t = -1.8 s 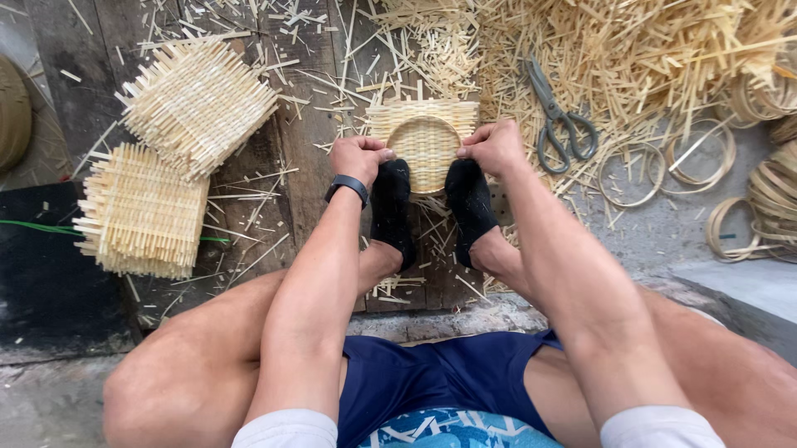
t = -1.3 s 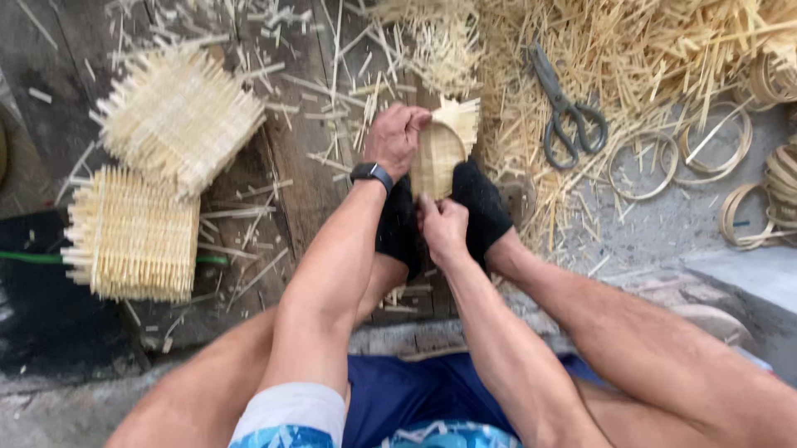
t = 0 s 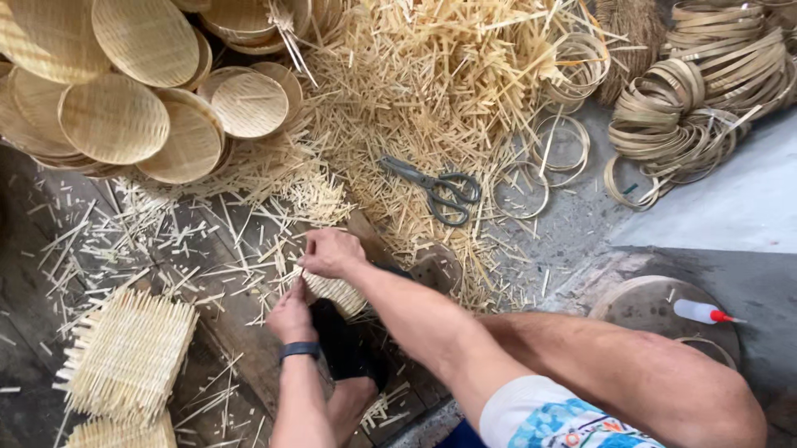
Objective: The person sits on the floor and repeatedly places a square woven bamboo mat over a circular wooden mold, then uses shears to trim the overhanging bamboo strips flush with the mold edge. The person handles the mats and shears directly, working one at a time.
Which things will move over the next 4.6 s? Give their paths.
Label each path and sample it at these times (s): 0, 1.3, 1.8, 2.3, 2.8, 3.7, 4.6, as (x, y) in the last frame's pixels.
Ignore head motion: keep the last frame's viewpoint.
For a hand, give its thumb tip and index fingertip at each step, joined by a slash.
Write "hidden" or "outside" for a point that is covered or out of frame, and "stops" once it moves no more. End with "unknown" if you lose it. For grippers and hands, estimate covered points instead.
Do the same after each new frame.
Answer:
large metal shears: (435, 187) (443, 219) (407, 253) (415, 243) (413, 240) (406, 235) (407, 247)
round wooden mold with block handle: hidden (341, 272) (348, 282) (354, 283) (358, 283) (357, 287) (365, 283)
woven bamboo mat: (334, 287) (337, 255) (339, 267) (347, 275) (350, 279) (350, 283) (356, 275)
thin bamboo hoop: (334, 289) (340, 270) (347, 281) (352, 281) (356, 283) (355, 286) (365, 283)
left hand: (299, 279)/(300, 285) (368, 289)/(330, 272) (376, 282)/(330, 272) (374, 296)/(343, 266) (371, 301)/(359, 266) (377, 300)/(352, 273) (376, 300)/(350, 273)
right hand: (303, 261)/(313, 258) (460, 251)/(456, 236) (429, 265)/(437, 243) (427, 236)/(442, 232) (424, 245)/(436, 226) (422, 249)/(430, 217) (429, 239)/(434, 227)

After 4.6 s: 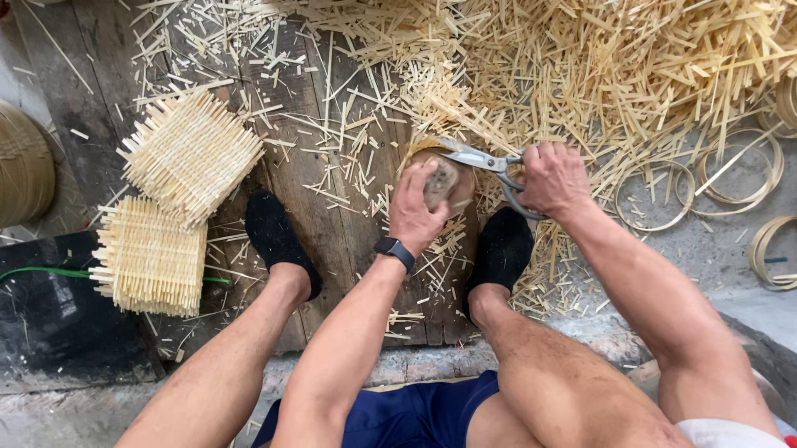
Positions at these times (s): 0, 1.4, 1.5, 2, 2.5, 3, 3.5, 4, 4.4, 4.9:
large metal shears: (501, 167) (511, 165) (528, 146) (562, 136) stops
round wooden mold with block handle: (438, 180) (433, 189) (434, 190) (451, 208) (439, 191) (448, 184) (473, 194) (475, 189) (429, 179) (431, 180)
woven bamboo mat: (435, 168) hidden hidden hidden hidden (430, 171) (418, 178) hidden hidden hidden
thin bamboo hoop: (438, 180) (433, 187) (434, 188) (452, 191) (439, 189) (431, 171) (417, 178) hidden hidden hidden
woven bamboo mat: (192, 156) (192, 156) (192, 156) (192, 156) (192, 156) (192, 156) (192, 156) (192, 156) (192, 156) (175, 151)
left hand: (440, 202)/(430, 163) (439, 216)/(441, 171) (420, 174)/(394, 144) (437, 175)/(437, 166) (417, 219)/(423, 210) (419, 197)/(419, 184) (398, 138)/(407, 143) (448, 125)/(427, 124) (378, 160)/(357, 137) (227, 162)/(215, 151)
right hand: (526, 171)/(540, 161) (532, 174)/(544, 170) (540, 171)/(562, 165) (474, 187)/(476, 186) (467, 198)/(468, 204) (472, 182)/(465, 183) (481, 199)/(471, 185) (492, 199)/(477, 185) (458, 186)/(453, 177) (470, 195)/(463, 198)

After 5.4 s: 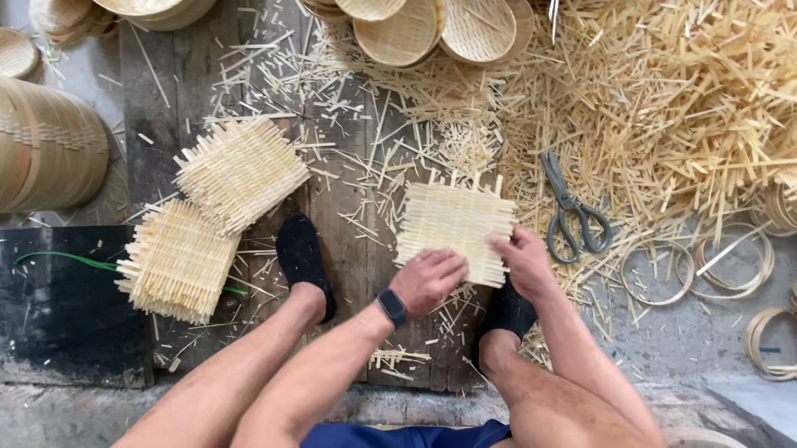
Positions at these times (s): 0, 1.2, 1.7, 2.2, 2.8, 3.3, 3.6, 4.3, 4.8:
thin bamboo hoop: (658, 271) (658, 271) (673, 273) (586, 309) (526, 320) (500, 239) (482, 253) (457, 205) (456, 214)
left hand: (455, 276)/(469, 263) (385, 211)/(375, 204) (456, 221)/(450, 215) (554, 247)/(565, 246) (456, 196)/(462, 264) (447, 189)/(458, 210) (453, 185)/(443, 204) (412, 189)/(414, 185) (419, 207)/(415, 205)
right hand: (495, 236)/(490, 229) (621, 290)/(646, 280) (688, 280)/(693, 283) (588, 295)/(610, 269) (485, 265)/(499, 264) (566, 194)/(545, 224) (539, 199)/(544, 247) (499, 209)/(505, 205) (493, 212)/(499, 205)

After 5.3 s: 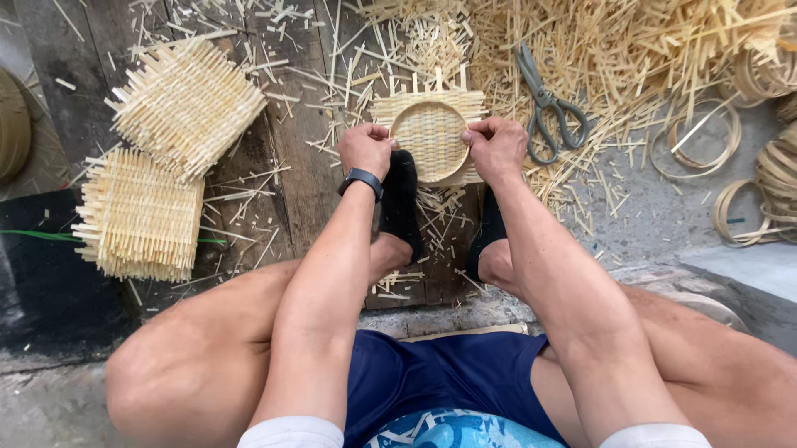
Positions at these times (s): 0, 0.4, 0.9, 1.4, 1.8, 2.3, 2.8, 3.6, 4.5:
large metal shears: (548, 106) (548, 106) (548, 106) (548, 106) (548, 106) (548, 106) (548, 106) (548, 106) (544, 125)
woven bamboo mat: (430, 137) (430, 137) (442, 132) (446, 144) (444, 142) (445, 146) (442, 152) (434, 152) (457, 139)
thin bamboo hoop: (430, 142) (430, 138) (439, 141) (442, 153) (439, 152) (439, 155) (437, 163) (433, 158) (437, 152)
left hand: (392, 141)/(385, 133) (392, 141)/(385, 133) (441, 104)/(440, 95) (440, 111)/(440, 107) (438, 108)/(438, 107) (437, 109)/(431, 110) (438, 113)/(426, 107) (401, 138)/(392, 143) (460, 177)/(428, 129)
right hand: (467, 132)/(473, 126) (467, 128)/(471, 125) (431, 173)/(433, 194) (433, 186)/(429, 199) (428, 189)/(427, 198) (431, 186)/(428, 195) (464, 131)/(472, 138) (411, 104)/(427, 107) (542, 171)/(565, 145)

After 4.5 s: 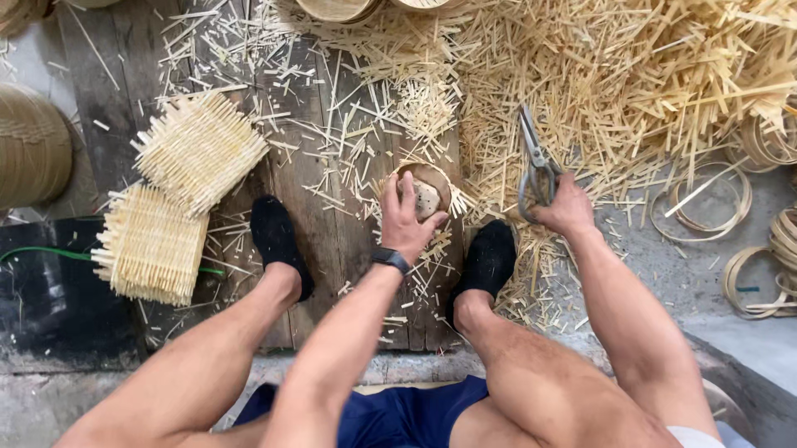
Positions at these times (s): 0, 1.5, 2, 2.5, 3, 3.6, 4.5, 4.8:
large metal shears: (538, 162) (501, 188) (491, 182) (488, 180) (493, 182) (497, 182) (502, 184) (550, 160)
thin bamboo hoop: (417, 195) (424, 190) (434, 195) (429, 191) (425, 191) (430, 192) (427, 198) (428, 203)
left hand: (441, 219)/(407, 174) (435, 205)/(414, 162) (427, 212)/(437, 175) (445, 212)/(417, 162) (436, 221)/(422, 164) (439, 217)/(434, 169) (416, 220)/(446, 193) (420, 177)/(411, 165)
right hand: (536, 209)/(561, 182) (515, 207)/(538, 190) (508, 202)/(531, 185) (519, 190)/(527, 180) (511, 192)/(529, 184) (511, 195)/(530, 180) (523, 198)/(536, 191) (544, 191)/(574, 166)

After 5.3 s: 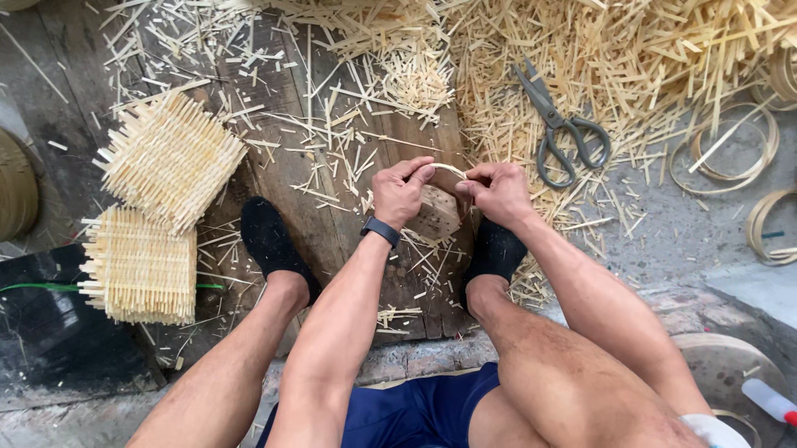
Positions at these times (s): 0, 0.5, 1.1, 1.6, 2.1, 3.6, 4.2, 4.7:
round wooden mold with block handle: (436, 209) (432, 196) (424, 187) (431, 189) (477, 191) (408, 165) stops
woven bamboo mat: hidden hidden (414, 172) (433, 158) outside hidden hidden hidden
thin bamboo hoop: (438, 193) (432, 195) (417, 178) (433, 160) outside hidden hidden hidden
woven bamboo mat: (172, 161) (172, 161) (172, 161) (172, 161) (172, 161) (187, 141) (246, 125) (206, 118)
stack of woven bamboo mats: (172, 163) (172, 163) (172, 163) (172, 163) (172, 163) (185, 150) (241, 132) (241, 141)
left hand: (430, 169)/(430, 159) (408, 216)/(411, 209) (400, 191)/(396, 171) (421, 161)/(426, 153) (303, 8)/outside (216, 165)/(225, 162) (227, 164)/(218, 164) (141, 146)/(137, 149)
right hand: (461, 186)/(467, 180) (458, 204)/(455, 202) (468, 188)/(474, 168) (422, 190)/(446, 163) (497, 190)/(482, 170) (446, 183)/(437, 175) (453, 185)/(444, 183) (463, 177)/(452, 172)

